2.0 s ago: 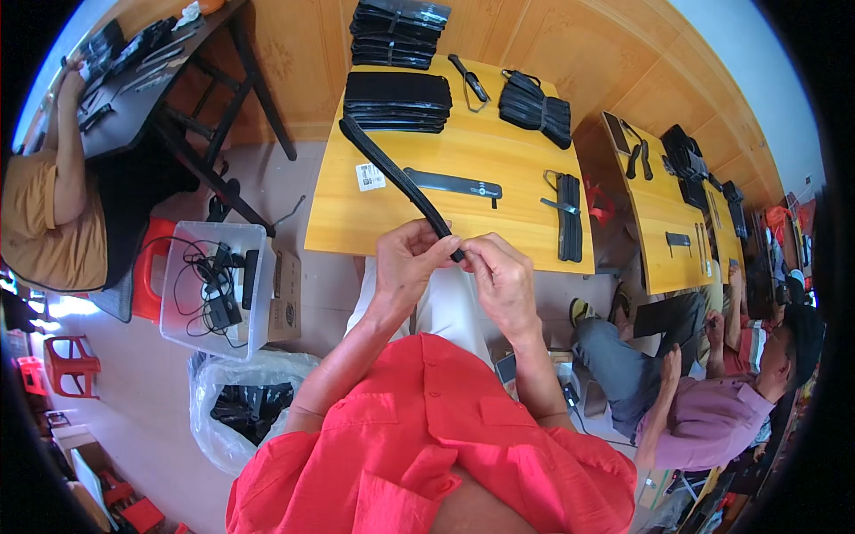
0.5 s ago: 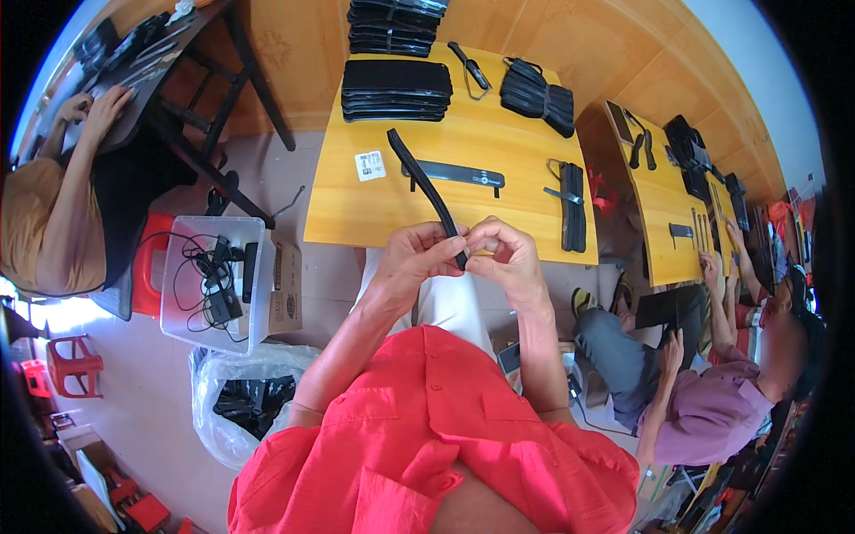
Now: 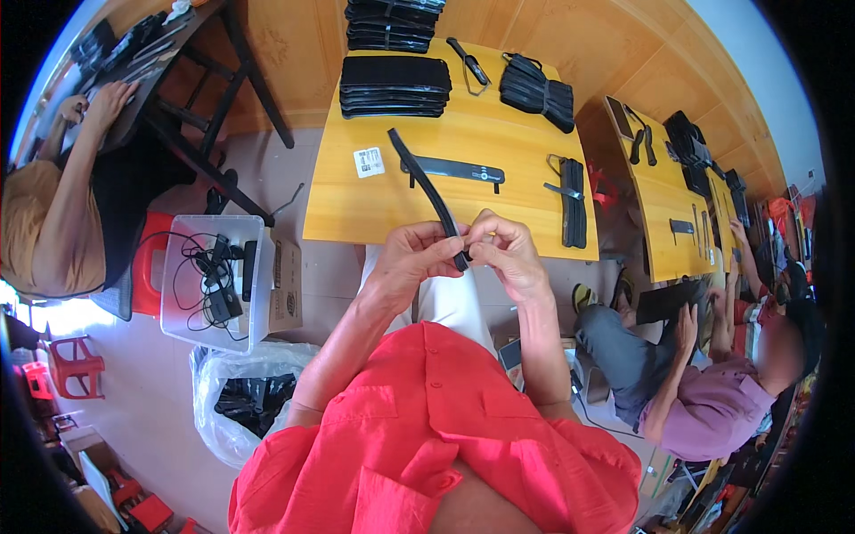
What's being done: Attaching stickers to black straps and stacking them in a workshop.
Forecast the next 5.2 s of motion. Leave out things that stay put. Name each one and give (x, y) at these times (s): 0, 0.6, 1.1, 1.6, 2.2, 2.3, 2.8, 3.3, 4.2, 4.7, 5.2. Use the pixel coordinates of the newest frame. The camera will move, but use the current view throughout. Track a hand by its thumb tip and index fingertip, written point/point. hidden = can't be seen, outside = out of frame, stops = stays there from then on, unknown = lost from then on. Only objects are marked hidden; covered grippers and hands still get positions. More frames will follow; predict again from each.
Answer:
bunch of black straps: (432, 192) (480, 237) (431, 267) (352, 197) stops
black strap with white logo: hidden (515, 213) (559, 181) (541, 183) (470, 247) (485, 229) (465, 193) (456, 178) stops
left hand: (458, 238)/(465, 233) (462, 287)/(473, 282) (383, 300)/(387, 322) (349, 227)/(354, 230) (473, 255)/(474, 228) (469, 257)/(471, 249) (411, 192)/(411, 196) (400, 176)/(400, 174) stops
right hand: (466, 258)/(471, 243) (544, 185)/(544, 186) (612, 149)/(606, 152) (595, 182)/(588, 180) (499, 248)/(495, 238) (519, 227)/(518, 211) (512, 205)/(513, 204) (505, 189)/(505, 189) stops

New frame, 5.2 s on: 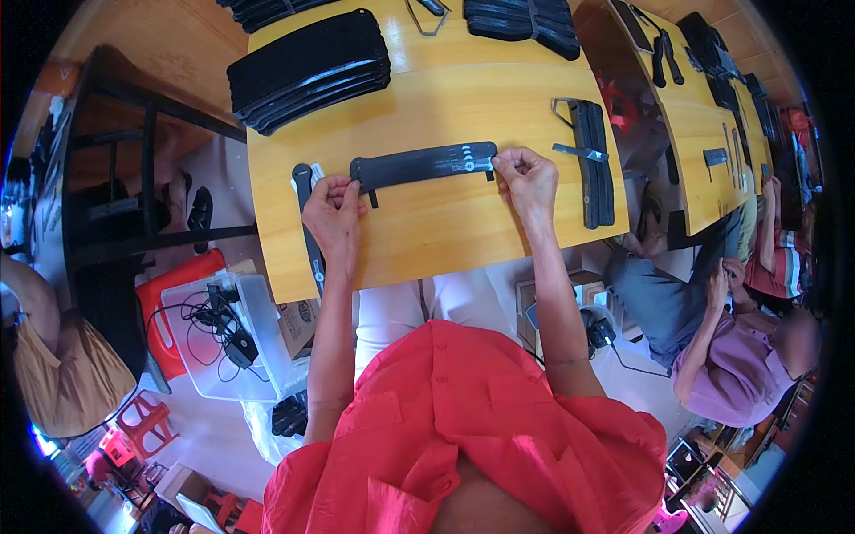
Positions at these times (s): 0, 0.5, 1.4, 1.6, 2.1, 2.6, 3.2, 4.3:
bunch of black straps: (307, 228) (307, 228) (307, 228) (307, 228) (314, 221) (320, 272) (342, 264) (350, 272)
left hand: (354, 183)/(351, 181) (353, 182)/(350, 180) (353, 176)/(349, 176) (349, 177)/(344, 171) (276, 302)/(273, 294) (344, 300)/(356, 289) (388, 299)/(393, 270) (407, 304)/(405, 277)
right hand: (495, 158)/(496, 162) (494, 156)/(496, 160) (493, 151)/(498, 156) (497, 148)/(498, 155) (328, 268)/(333, 236) (355, 325)/(351, 296) (426, 334)/(418, 317) (438, 334)/(428, 321)

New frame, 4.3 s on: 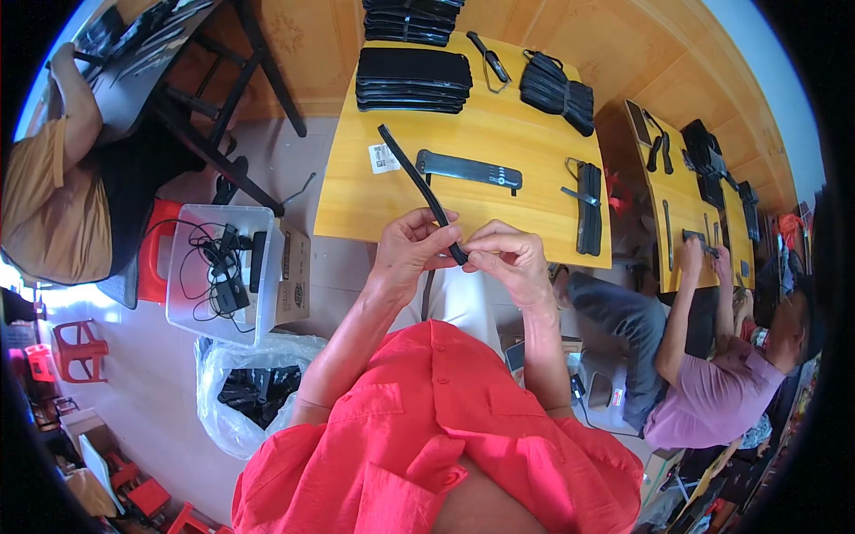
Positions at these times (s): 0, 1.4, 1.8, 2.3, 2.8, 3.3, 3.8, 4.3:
bunch of black straps: (423, 188) (441, 221) (472, 229) (488, 264) (371, 280) (362, 194) (360, 187) (360, 187)
black strap with white logo: hidden hidden hidden (558, 226) (632, 194) (585, 210) (470, 281) (467, 244)
left hand: (454, 227)/(453, 216) (447, 253)/(446, 277) (469, 258)/(465, 285) (442, 287)/(420, 313) (312, 322)/(311, 343) (362, 237)/(374, 252) (472, 280)/(474, 267) (418, 246)/(421, 247)
right hand: (470, 258)/(465, 246) (467, 248)/(458, 256) (475, 253)/(484, 271) (588, 201)/(581, 218) (678, 186)/(674, 200) (624, 205)/(617, 209) (508, 285)/(499, 270) (522, 244)/(522, 243)

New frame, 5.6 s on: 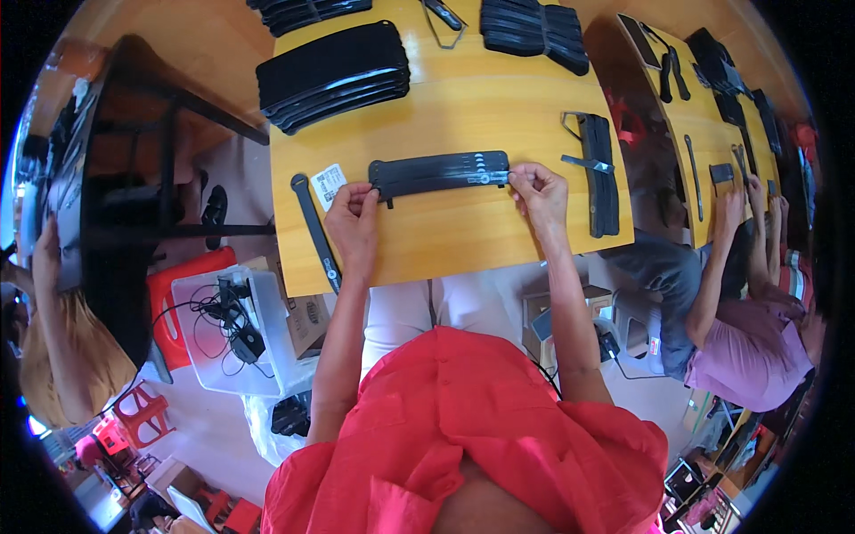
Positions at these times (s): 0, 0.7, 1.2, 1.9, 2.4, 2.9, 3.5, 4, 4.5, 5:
right hand: (511, 174)/(512, 172) (509, 174)/(510, 173) (509, 174)/(509, 174) (510, 172)/(510, 175) (510, 170)/(509, 175) (508, 166)/(510, 170) (489, 194)/(498, 168) (458, 205)/(474, 167) (470, 193)/(491, 158) (347, 283)/(344, 251)

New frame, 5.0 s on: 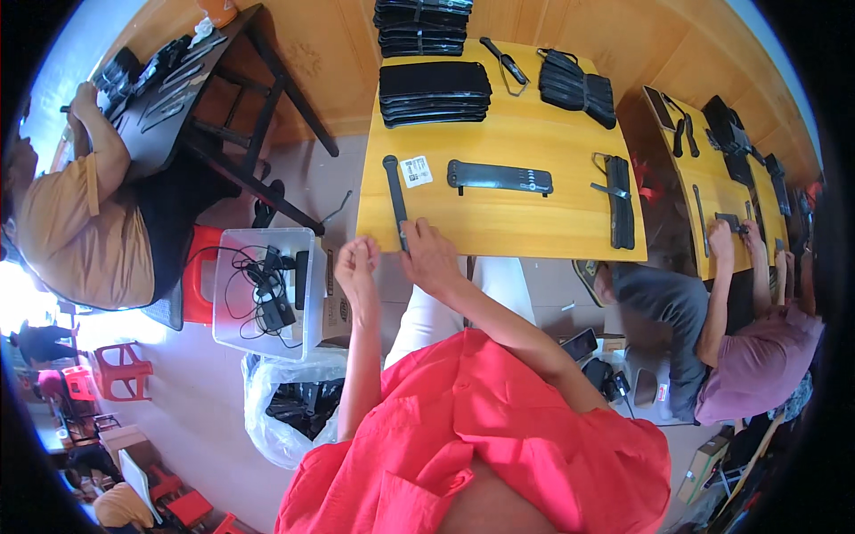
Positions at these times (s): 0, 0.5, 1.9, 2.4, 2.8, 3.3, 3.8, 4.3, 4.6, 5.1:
bunch of black straps: (397, 203) (403, 199) (428, 189) (427, 177) (427, 176) (442, 178) (461, 195) (488, 206) (503, 253) (441, 321)
left hand: (361, 241)/(366, 237) (427, 236)/(438, 232) (471, 223)/(466, 218) (487, 221)/(473, 214) (491, 223)/(478, 212) (487, 225)/(482, 222) (488, 259)/(472, 278) (495, 253)/(482, 290) (474, 283)/(451, 311) (360, 358)/(342, 366)
right hand: (403, 255)/(409, 224) (445, 257)/(443, 242) (497, 249)/(494, 237) (508, 242)/(503, 233) (509, 239)/(505, 233) (504, 237)/(502, 237) (497, 258)/(497, 255) (495, 267)/(508, 269) (510, 263)/(517, 286) (633, 203)/(638, 220)

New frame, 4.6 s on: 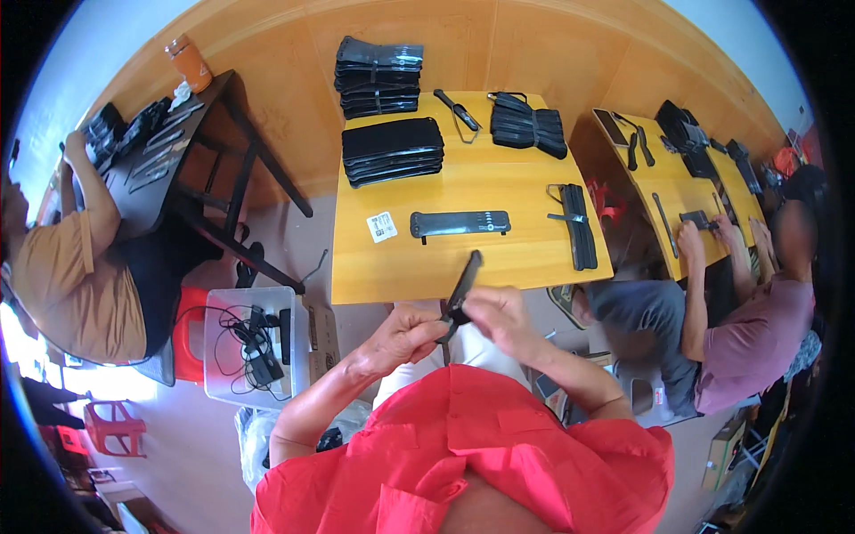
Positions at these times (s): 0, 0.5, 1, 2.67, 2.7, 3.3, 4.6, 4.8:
bunch of black straps: (462, 290) (416, 358) (341, 284) (364, 245) stops
black strap with white logo: hidden (536, 277) (536, 295) (463, 249) (464, 247) (460, 239) stops
left hand: (439, 320)/(422, 347) (345, 397)/(330, 407) (329, 322)/(329, 345) (408, 250)/(411, 251) (409, 248)/(411, 248) (408, 240)/(406, 236) stops
right hand: (470, 298)/(480, 318) (585, 224)/(592, 239) (598, 240)/(609, 260) (516, 246)/(514, 242) (515, 243)/(513, 240) (509, 237)/(509, 234) stops

